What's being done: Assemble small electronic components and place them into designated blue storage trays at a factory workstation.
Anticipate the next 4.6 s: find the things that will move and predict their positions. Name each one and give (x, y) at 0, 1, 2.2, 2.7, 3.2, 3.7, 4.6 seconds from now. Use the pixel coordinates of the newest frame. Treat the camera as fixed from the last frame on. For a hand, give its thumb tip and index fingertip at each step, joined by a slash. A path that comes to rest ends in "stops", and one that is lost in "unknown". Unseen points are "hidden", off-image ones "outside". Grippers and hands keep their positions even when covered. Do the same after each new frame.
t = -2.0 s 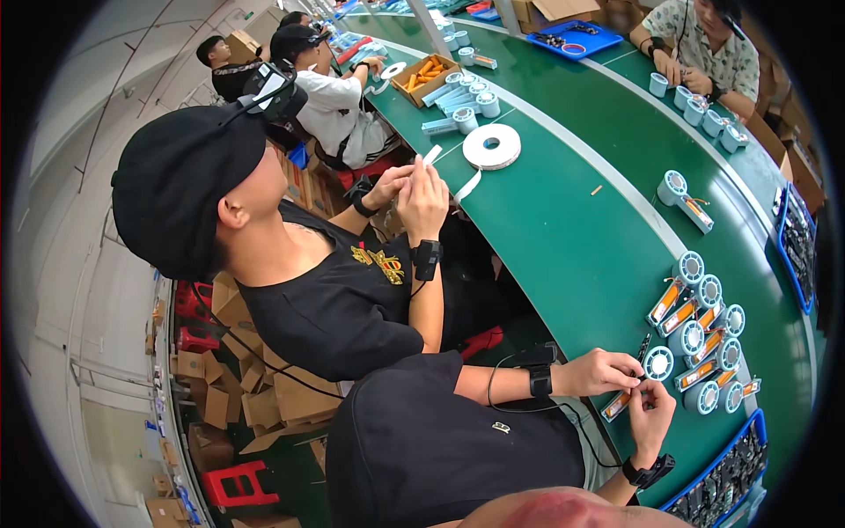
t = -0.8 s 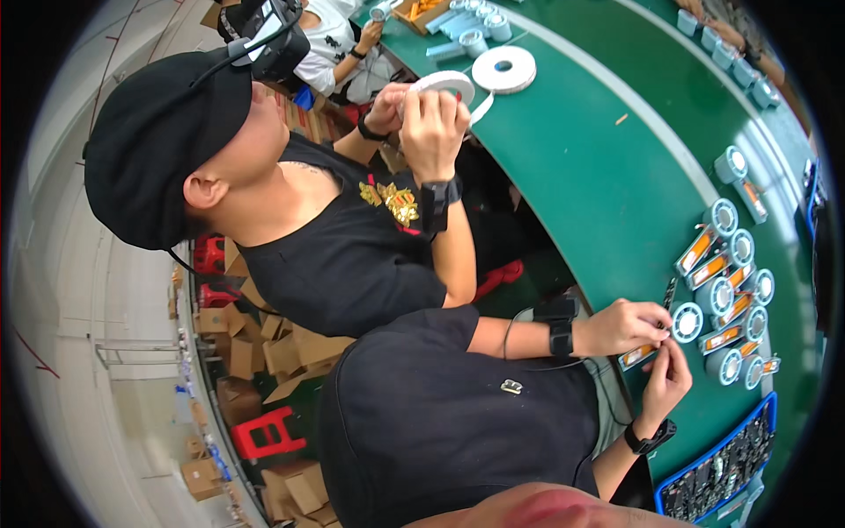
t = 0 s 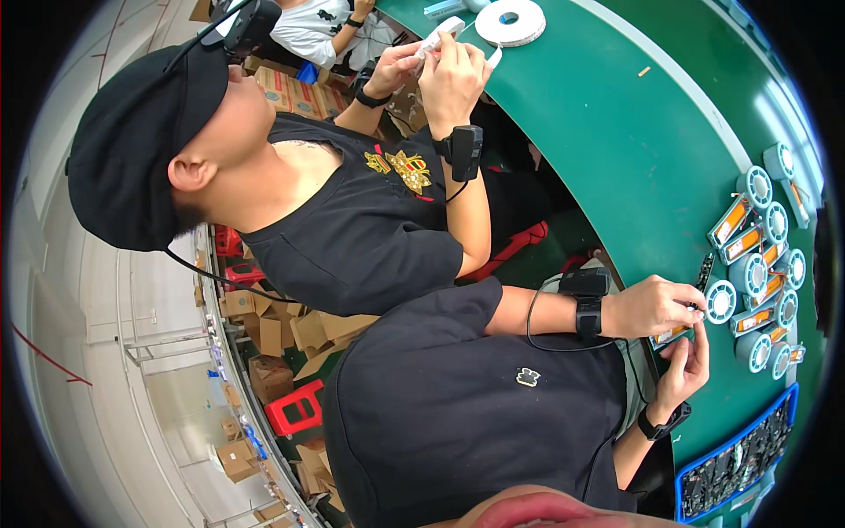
light blue handheld fan housing: (713, 308) (703, 302) (701, 302) (698, 299) (697, 304) (692, 309) (693, 315)
narrow black circuit board: (704, 275) (694, 353) hidden hidden (686, 326) (685, 330) (683, 337)
left hand: (685, 325)/(696, 321) (693, 352)/(703, 345) (699, 326)/(701, 318) (695, 333)/(697, 321) (694, 324)/(694, 315) stops
right hand: (683, 338)/(696, 317) (692, 353)/(689, 356) (700, 340)/(710, 326) (700, 340)/(705, 329) (698, 341)/(710, 330) (696, 338)/(710, 326) (695, 352)/(707, 332)

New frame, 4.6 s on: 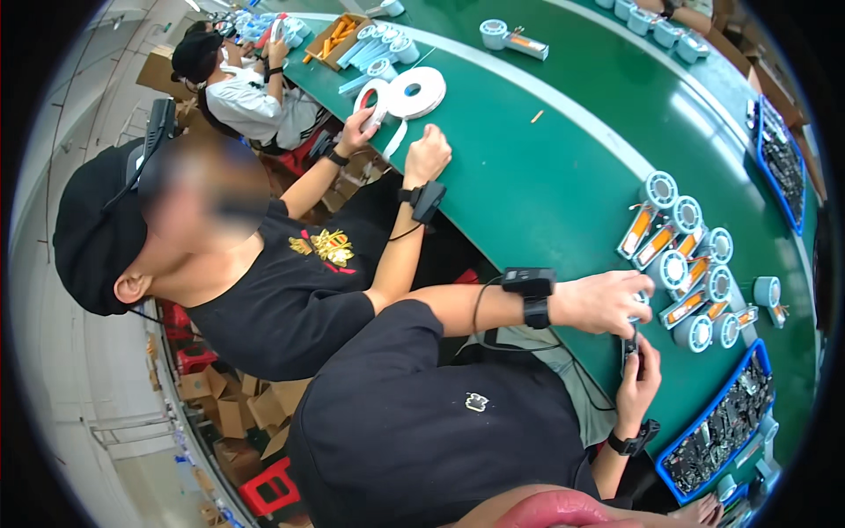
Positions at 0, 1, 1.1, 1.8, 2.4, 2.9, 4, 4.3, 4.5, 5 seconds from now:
light blue handheld fan housing: (635, 321) (687, 155) stops
light blue handheld fan housing: (507, 38) (516, 50) (523, 57) (636, 324) (654, 325) (634, 329) (647, 324) stops
narrow black circuit board: (631, 343) (708, 170) stops
narrow black circuit board: hidden hidden hidden hidden hidden hidden (665, 328) (659, 336) (643, 338) (606, 327)
left hand: (619, 331)/(617, 328) (554, 69)/(558, 53) (556, 70)/(558, 55) (588, 366)/(592, 364) (611, 356)/(629, 369) (612, 339)/(621, 348) (500, 325)/(521, 336) (556, 366)/(587, 366) (640, 326)/(652, 308) (601, 293)/(613, 277)
right hand: (636, 354)/(644, 333) (643, 345)/(641, 332) (642, 346)/(640, 334) (636, 351)/(638, 339) (758, 382)/(765, 372) (758, 365)/(766, 359) (660, 343)/(668, 341) (654, 353)/(662, 347) (640, 360)/(648, 351) (599, 359)/(607, 345)

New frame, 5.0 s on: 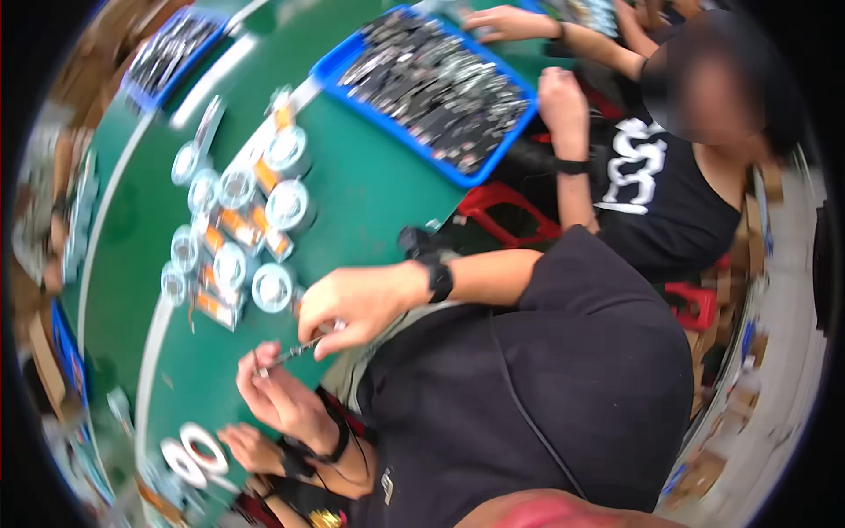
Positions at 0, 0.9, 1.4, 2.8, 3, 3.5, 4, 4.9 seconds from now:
narrow black circuit board: (292, 352) (295, 312) (291, 315) (286, 319) (284, 328) (290, 308) (297, 312) (298, 303)
left hand: (257, 373)/(246, 350) (293, 315)/(285, 300) (288, 318)/(280, 301) (285, 317)/(279, 303) (280, 323)/(275, 310) (293, 316)/(288, 293) (307, 317)/(288, 296) (311, 306)/(298, 287)
right hand: (324, 355)/(313, 341) (319, 304)/(308, 308) (320, 311)/(307, 312) (298, 320)/(292, 306) (300, 327)/(292, 312) (297, 306)/(294, 300) (300, 303)/(298, 299) (304, 293)/(296, 294)

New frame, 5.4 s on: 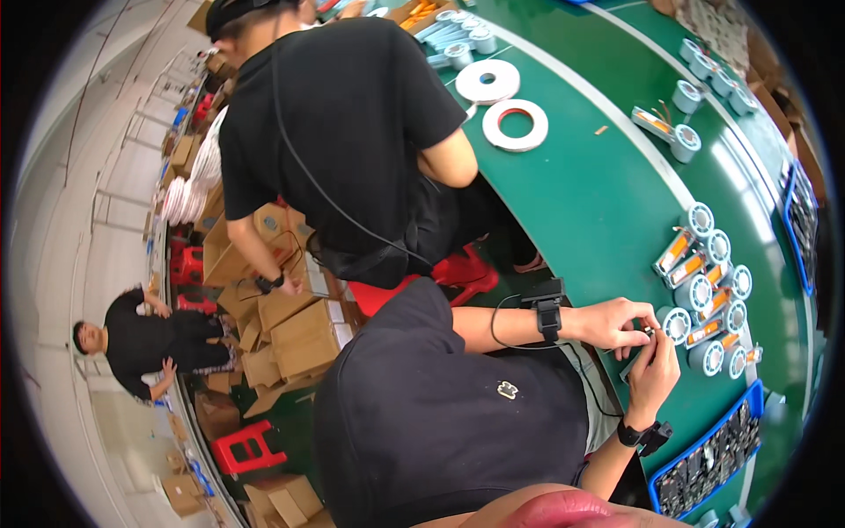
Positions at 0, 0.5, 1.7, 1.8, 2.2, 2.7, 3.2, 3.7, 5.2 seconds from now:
narrow black circuit board: (647, 331) (651, 333) (647, 344) (646, 340) (635, 315) (638, 314) (647, 321) (649, 328) (644, 333)
left hand: (646, 338)/(653, 331) (647, 341)/(653, 334) (644, 350)/(649, 350) (644, 346)/(648, 346) (637, 326)/(652, 314) (636, 326)/(655, 312) (637, 327)/(657, 321) (642, 336)/(663, 325) (635, 337)/(656, 326)
right hand: (652, 337)/(653, 330) (659, 339)/(659, 334) (656, 342)/(664, 344) (651, 337)/(662, 340) (654, 359)/(661, 358) (673, 349)/(674, 353) (653, 331)/(655, 330) (658, 340)/(660, 332) (656, 345)/(657, 339)

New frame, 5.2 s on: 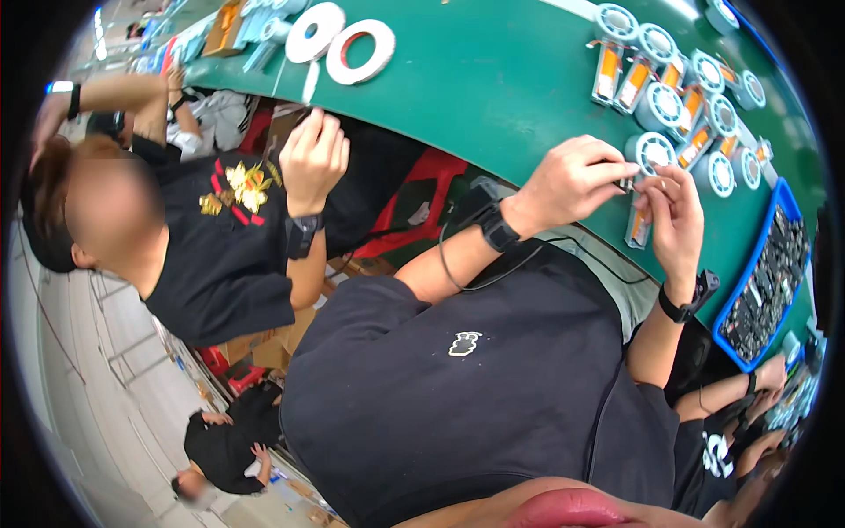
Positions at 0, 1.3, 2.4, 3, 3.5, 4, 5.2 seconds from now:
narrow black circuit board: (626, 182) (632, 182) (627, 189) (635, 191) (639, 194) (626, 194) (617, 189)
left hand: (617, 192)/(635, 170) (628, 191)/(641, 175) (619, 199)/(641, 179) (637, 207)/(649, 183) (644, 209)/(649, 189) (632, 211)/(638, 193) (624, 199)/(631, 192)
right hand: (648, 189)/(644, 181) (642, 186)/(639, 173) (649, 192)/(654, 181) (646, 196)/(650, 186) (652, 199)/(654, 190) (644, 201)/(650, 199) (637, 191)/(646, 191)

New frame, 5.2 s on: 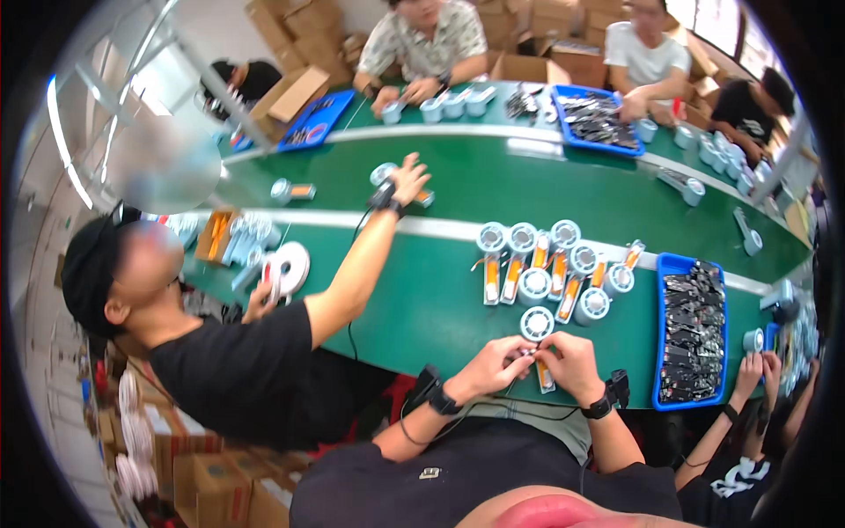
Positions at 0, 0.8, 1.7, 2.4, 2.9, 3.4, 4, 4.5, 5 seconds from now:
narrow black circuit board: (524, 354) (520, 361) (518, 355) (550, 336) (555, 339) (557, 339) (556, 343) (559, 344) (551, 339)
left hand: (531, 358)/(537, 351) (454, 350)/(444, 320) (529, 366)/(526, 350) (543, 341)/(550, 335) (552, 349)/(548, 345) (551, 347)/(543, 344) (545, 343)/(542, 341) (538, 344)/(538, 342) (530, 343)/(539, 341)
right hand: (541, 348)/(547, 344) (531, 348)/(541, 341) (534, 351)/(543, 347) (547, 361)/(557, 356) (555, 352)/(565, 338) (556, 348)/(557, 341) stops

